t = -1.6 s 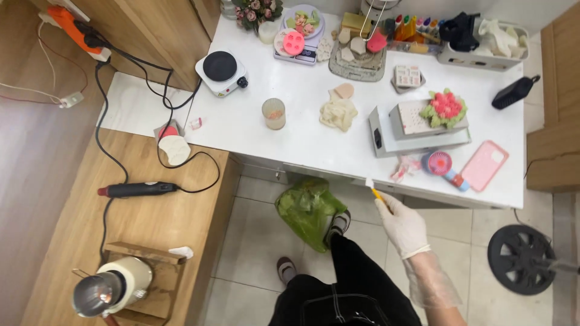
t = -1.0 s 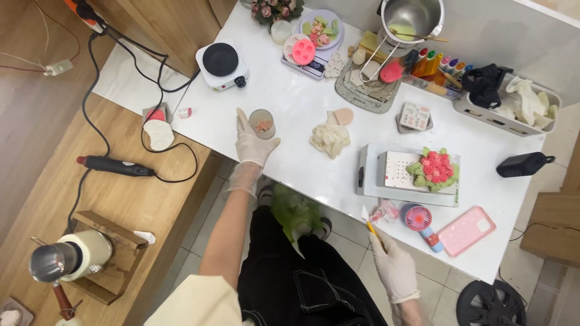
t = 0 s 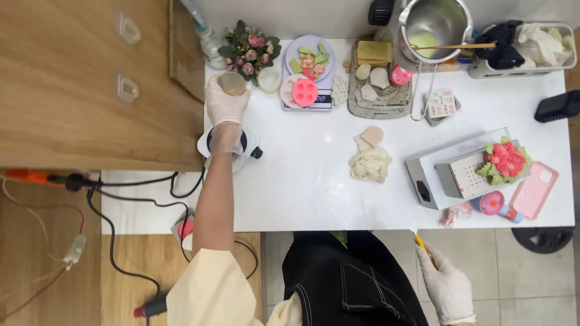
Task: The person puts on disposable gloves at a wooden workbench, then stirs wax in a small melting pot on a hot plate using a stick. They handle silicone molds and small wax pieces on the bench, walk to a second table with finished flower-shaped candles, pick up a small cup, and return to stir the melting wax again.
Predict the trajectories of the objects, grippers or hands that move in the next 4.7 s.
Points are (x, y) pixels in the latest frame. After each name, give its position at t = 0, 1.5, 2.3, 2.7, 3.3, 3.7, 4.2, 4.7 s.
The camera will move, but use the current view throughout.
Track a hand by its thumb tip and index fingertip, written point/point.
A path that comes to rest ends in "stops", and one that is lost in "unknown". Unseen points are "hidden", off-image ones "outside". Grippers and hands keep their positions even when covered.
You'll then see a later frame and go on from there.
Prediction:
small translucent cup: (231, 85) (302, 124) stops
yellow-handled craft knife: (419, 240) (474, 177) (446, 166) (468, 183) (456, 176) (453, 174) (460, 180) (466, 182)
left hand: (249, 89)/(223, 74) (417, 161)/(419, 146) (413, 171)/(425, 149) (409, 173)/(423, 151) (410, 179)/(423, 157) (412, 179)/(426, 157) stops
right hand: (420, 251)/(424, 245) (479, 196)/(474, 177) (455, 187)/(450, 167) (474, 201)/(472, 183) (464, 199)/(460, 178) (460, 194)/(456, 174) (465, 199)/(464, 181) (467, 194)/(469, 180)

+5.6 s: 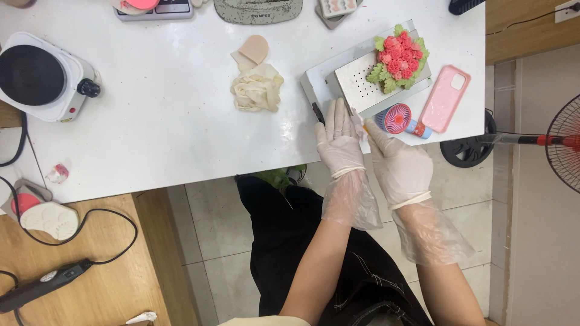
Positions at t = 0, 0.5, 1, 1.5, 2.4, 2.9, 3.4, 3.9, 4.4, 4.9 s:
yellow-handled craft knife: (363, 126) (364, 124) (361, 131) (377, 123) (373, 140) (372, 148) (370, 145) (349, 151) (350, 151) (362, 169)
left hand: (316, 124)/(333, 102) (317, 125)/(333, 103) (316, 122)/(334, 104) (306, 131)/(321, 116) (348, 129)/(379, 136) (306, 141)/(330, 149) (319, 115)/(330, 155) (327, 102)/(326, 150) (333, 105)/(330, 136) (323, 126)/(327, 167)
right hand: (371, 138)/(369, 122) (372, 141)/(369, 125) (370, 145)/(364, 133) (387, 141)/(381, 123) (382, 131)/(376, 130) (377, 156)/(372, 145) (374, 156)/(373, 147) (355, 160)/(351, 150) (357, 163)/(353, 152) (369, 178)/(365, 169)

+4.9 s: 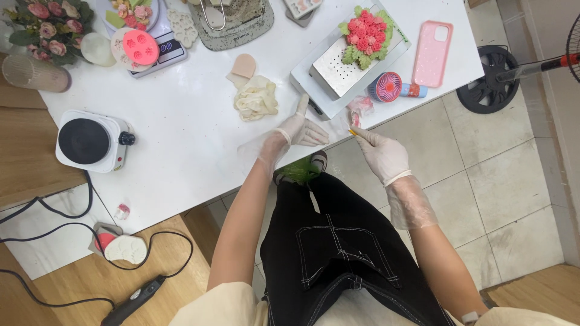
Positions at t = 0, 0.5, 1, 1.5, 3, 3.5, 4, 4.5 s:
yellow-handled craft knife: (351, 131) (336, 138) (326, 156) (322, 164) (319, 171) (317, 180) (233, 258) outside
left hand: (306, 98)/(323, 138) (299, 145)/(323, 168) (289, 148)/(327, 157) (288, 152)/(326, 159) (306, 158)/(318, 163) (299, 161)/(307, 159) (214, 280)/(226, 263) outside
right hand: (358, 139)/(354, 131) (344, 146)/(339, 136) (336, 160)/(326, 150) (338, 168)/(326, 162) (335, 177)/(322, 169) (329, 188)/(321, 177) (249, 261)/(238, 251) outside

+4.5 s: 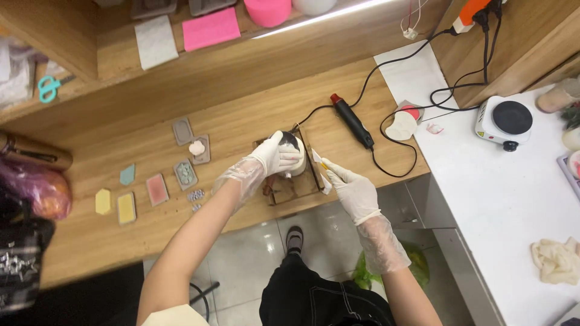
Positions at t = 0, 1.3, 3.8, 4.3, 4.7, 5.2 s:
yellow-handled craft knife: (323, 164) (298, 143) (301, 147) (307, 148) (301, 150) (316, 148)
left hand: (279, 133)/(298, 151) (276, 113)/(295, 140) (280, 161)/(297, 150) (276, 160)/(296, 151) (277, 163)/(298, 152) (301, 168)/(301, 142)
right hand: (328, 173)/(328, 162) (304, 152)/(302, 145) (307, 156)/(306, 148) (309, 156)/(307, 148) (308, 156)/(305, 148) (319, 155)/(320, 150)

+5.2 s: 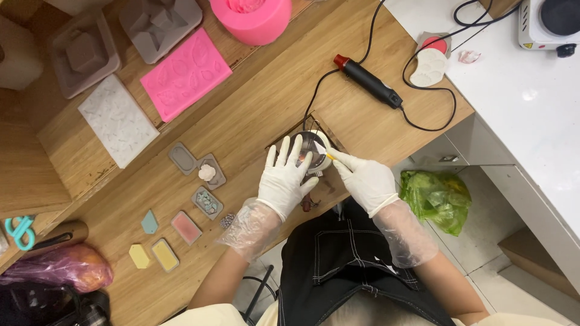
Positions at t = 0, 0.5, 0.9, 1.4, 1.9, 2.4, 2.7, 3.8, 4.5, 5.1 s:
yellow-handled craft knife: (328, 155) (329, 158) (317, 161) (322, 168) (307, 158) (305, 161) (307, 164) (322, 151) (313, 150) (316, 162)
small steel melting pot with wooden handle: (307, 150) (307, 150) (290, 156) (272, 157) (269, 158) (271, 156) (273, 153) (272, 156) stops
left hand: (316, 180)/(308, 151) (284, 179)/(280, 174) (298, 177)/(313, 193) (294, 176)/(306, 192) stops
right hand: (335, 164)/(332, 154) (334, 166)/(330, 157) (335, 176)/(316, 155) (338, 182)/(320, 163) (319, 174)/(309, 158) (318, 175)/(304, 158) (324, 182)/(309, 163) (331, 157)/(323, 152) (318, 159)/(316, 148) (323, 172)/(318, 159)

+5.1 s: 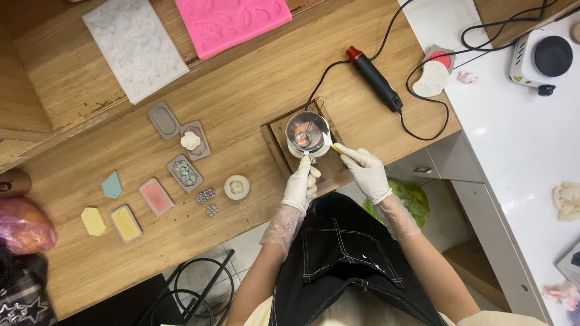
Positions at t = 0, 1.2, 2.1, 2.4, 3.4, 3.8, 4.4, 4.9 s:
yellow-handled craft knife: (334, 148) (323, 124) hidden hidden (317, 143) (326, 146) (336, 148) (330, 144)
right hand: (341, 159)/(337, 145) (339, 120)/(326, 123) (343, 123)/(337, 116) (345, 123)/(345, 116) (329, 141)/(329, 140) (346, 165)/(327, 143) (360, 160)/(341, 143) (354, 156)/(335, 142)

